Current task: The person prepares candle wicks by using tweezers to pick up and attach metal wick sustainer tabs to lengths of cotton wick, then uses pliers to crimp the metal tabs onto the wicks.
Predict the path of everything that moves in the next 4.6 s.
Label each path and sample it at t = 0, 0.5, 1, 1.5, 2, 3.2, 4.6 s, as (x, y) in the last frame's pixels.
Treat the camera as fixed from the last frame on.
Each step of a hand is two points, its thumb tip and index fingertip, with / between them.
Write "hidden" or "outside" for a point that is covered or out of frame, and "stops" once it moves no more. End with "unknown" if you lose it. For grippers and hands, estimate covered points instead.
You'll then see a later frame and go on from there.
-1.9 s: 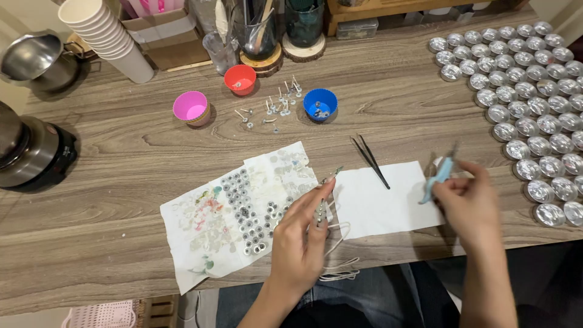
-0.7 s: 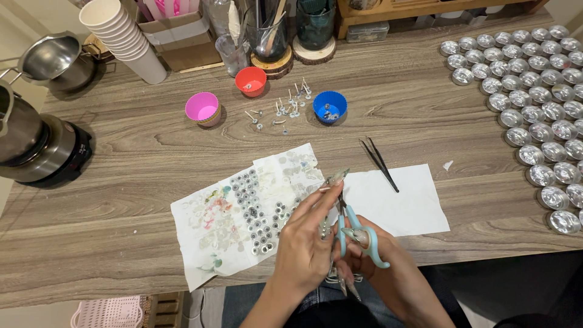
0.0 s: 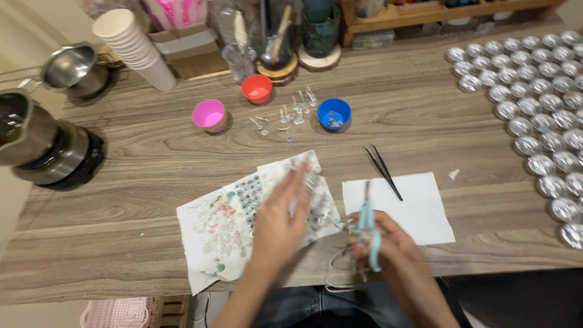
light blue scissors: (368, 223) (386, 208) (417, 190) (422, 190) (405, 194) stops
black tweezers: (385, 174) (385, 174) (385, 174) (385, 174) (374, 168) (382, 168) (341, 208)
clean white tissue: (401, 210) (401, 210) (401, 210) (401, 210) (401, 210) (368, 211) (353, 213)
left hand: (306, 191)/(304, 164) (276, 152)/(274, 124) (266, 145)/(261, 119) (318, 218)/(307, 203) (323, 212)/(313, 204) (321, 219)/(307, 197) (322, 227)/(314, 189)
right hand: (369, 237)/(355, 224) (392, 214)/(382, 205) (419, 204)/(434, 185) (428, 202)/(440, 166) (374, 182)/(388, 180) (380, 174)/(381, 158) (357, 210)/(353, 198)

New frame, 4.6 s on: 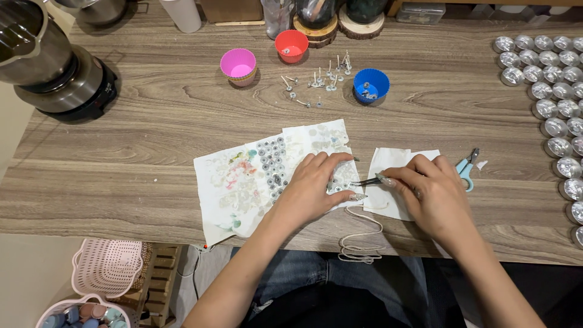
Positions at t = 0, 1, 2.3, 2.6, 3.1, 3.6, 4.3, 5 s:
black tweezers: (373, 181) (378, 181) (377, 182) (374, 180) (390, 200) (382, 207) (421, 173) (421, 173)
long white cotton wick: (361, 237) (361, 237) (361, 237) (361, 237) (361, 237) (361, 237) (361, 237) (373, 238)
small metal wick tab: hidden (355, 179) (348, 162) (352, 164) (379, 174) (363, 177) (336, 165) (331, 168)
left hand: (354, 197)/(352, 158) (354, 198)/(352, 158) (334, 163)/(350, 156) (341, 169)/(355, 154) (338, 166)/(344, 149) (349, 183)/(363, 178) (332, 172)/(328, 156) (322, 168)/(339, 166)
right hand: (392, 186)/(389, 174) (392, 184)/(392, 176) (390, 198)/(395, 192) (383, 198)/(390, 194) (391, 204)/(378, 226) (384, 210)/(372, 232) (398, 204)/(418, 194) (400, 200)/(399, 200)

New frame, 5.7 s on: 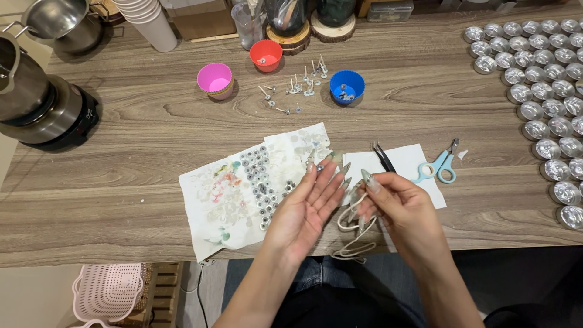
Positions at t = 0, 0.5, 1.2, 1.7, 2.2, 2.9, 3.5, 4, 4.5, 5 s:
long white cotton wick: (353, 228) (347, 232) (350, 236) (353, 241) (351, 238) (358, 235) (354, 237) (350, 234) (353, 234) (362, 228)
small metal wick tab: (320, 168) (321, 168) (331, 171) (339, 177) (345, 177) (348, 173) (349, 174) (352, 175) (354, 175) (358, 181)
left hand: (309, 168)/(327, 164) (311, 169)/(328, 165) (317, 170)/(339, 165) (329, 179)/(348, 176) (336, 184)/(349, 180) (337, 180)/(356, 178) (341, 182)/(355, 176) (348, 186)/(352, 173) (348, 188)/(352, 169) (362, 181)/(356, 188)
right hand: (374, 187)/(365, 182) (383, 192)/(367, 196) (361, 200)/(351, 192) (355, 189)/(344, 199) (354, 188)/(350, 197) (361, 182)/(387, 149) (358, 179)/(381, 146) (367, 172)/(399, 132) (374, 175)/(408, 136) (371, 179)/(383, 136)

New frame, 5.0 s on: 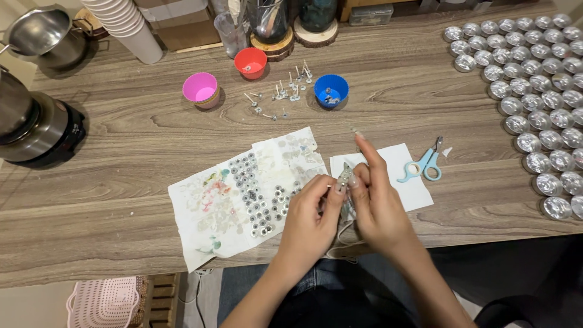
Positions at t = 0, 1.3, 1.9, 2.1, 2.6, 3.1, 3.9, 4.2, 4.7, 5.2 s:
light blue scissors: (425, 162) (356, 229) (352, 219) (357, 195) (340, 200) (354, 184) (416, 160) (392, 163) stops
black tweezers: (361, 170) (361, 170) (361, 170) (361, 170) (361, 170) (361, 170) (361, 170) (348, 160) (338, 146) (243, 178)
long white cotton wick: (344, 232) (334, 242) stops
clean white tissue: (387, 177) (387, 177) (387, 177) (387, 177) (387, 177) (387, 177) (387, 177) (387, 177) (355, 179) (346, 173)
small metal wick tab: (339, 185) (323, 179) (329, 173) (299, 135) (280, 111) (270, 111) stops
left hand: (342, 186)/(338, 192) (324, 178)/(325, 186) (328, 171)/(325, 174) (299, 139)/(294, 140) (275, 104)/(260, 92) (268, 143)/(258, 130) (287, 186)/(282, 172) (319, 216)/(295, 171) (318, 215)/(294, 169) (315, 214)/(288, 167)
right hand: (353, 182)/(362, 140) (369, 235)/(337, 232) (351, 225)/(338, 217) (355, 208)/(343, 193) (341, 211)/(340, 187) (357, 195)/(359, 175) (434, 170)/(429, 155) (373, 177)/(387, 162) (388, 167)/(393, 148) (349, 188)/(350, 177)

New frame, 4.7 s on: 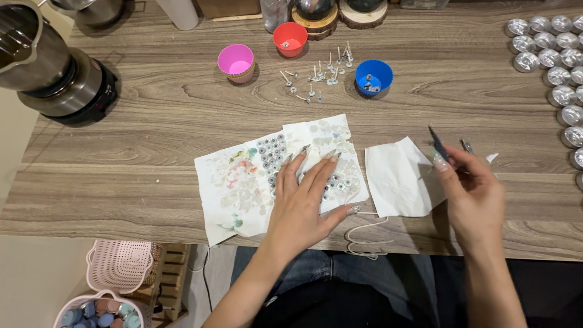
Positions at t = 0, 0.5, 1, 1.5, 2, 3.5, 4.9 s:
black tweezers: (440, 148) (384, 180) (362, 184) (360, 183) (389, 177) (409, 197) (381, 207)
small metal wick tab: hidden hidden hidden hidden hidden (397, 173) (368, 172)
left hand: (352, 210)/(333, 159) (349, 209)/(326, 156) (349, 210)/(321, 156) (349, 211)/(321, 156) (351, 211)/(324, 161) (369, 194)/(375, 162) (359, 192)/(323, 142)
right hand: (436, 170)/(444, 149) (391, 188)/(394, 176) (372, 189)/(379, 183) (372, 187)/(379, 182) (387, 176)/(385, 180) (409, 192)/(391, 194) (376, 200)/(367, 213)

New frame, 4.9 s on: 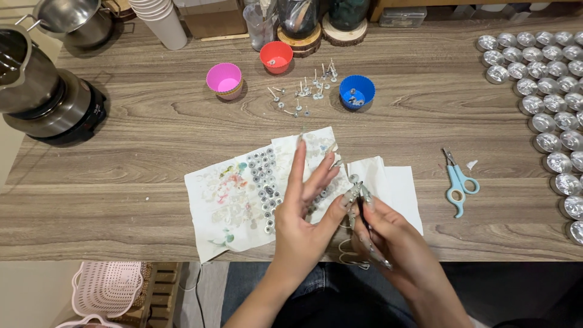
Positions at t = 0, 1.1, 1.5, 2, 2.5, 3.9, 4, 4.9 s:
black tweezers: (363, 210) (399, 188) stops
long white cotton wick: (349, 251) (349, 251) (349, 223) (352, 246) (345, 243) (349, 251) (348, 251) (351, 244)
small metal wick tab: (353, 179) (311, 168) (308, 172) (317, 179) (328, 181) (341, 186) (340, 185) (350, 186)
left hand: (343, 197)/(308, 150) (301, 181)/(300, 158) (299, 182)/(308, 169) (306, 181)/(324, 168) (316, 186)/(336, 175) (335, 191)/(352, 185) (333, 191)/(349, 185) (346, 194)/(349, 184)
right hand: (362, 204)/(355, 218) (396, 205)/(410, 184) (343, 229)/(356, 216) (365, 205)/(363, 196) (354, 197)/(357, 195) (358, 189)/(352, 188) (355, 190)/(351, 188) (361, 187)/(348, 195)

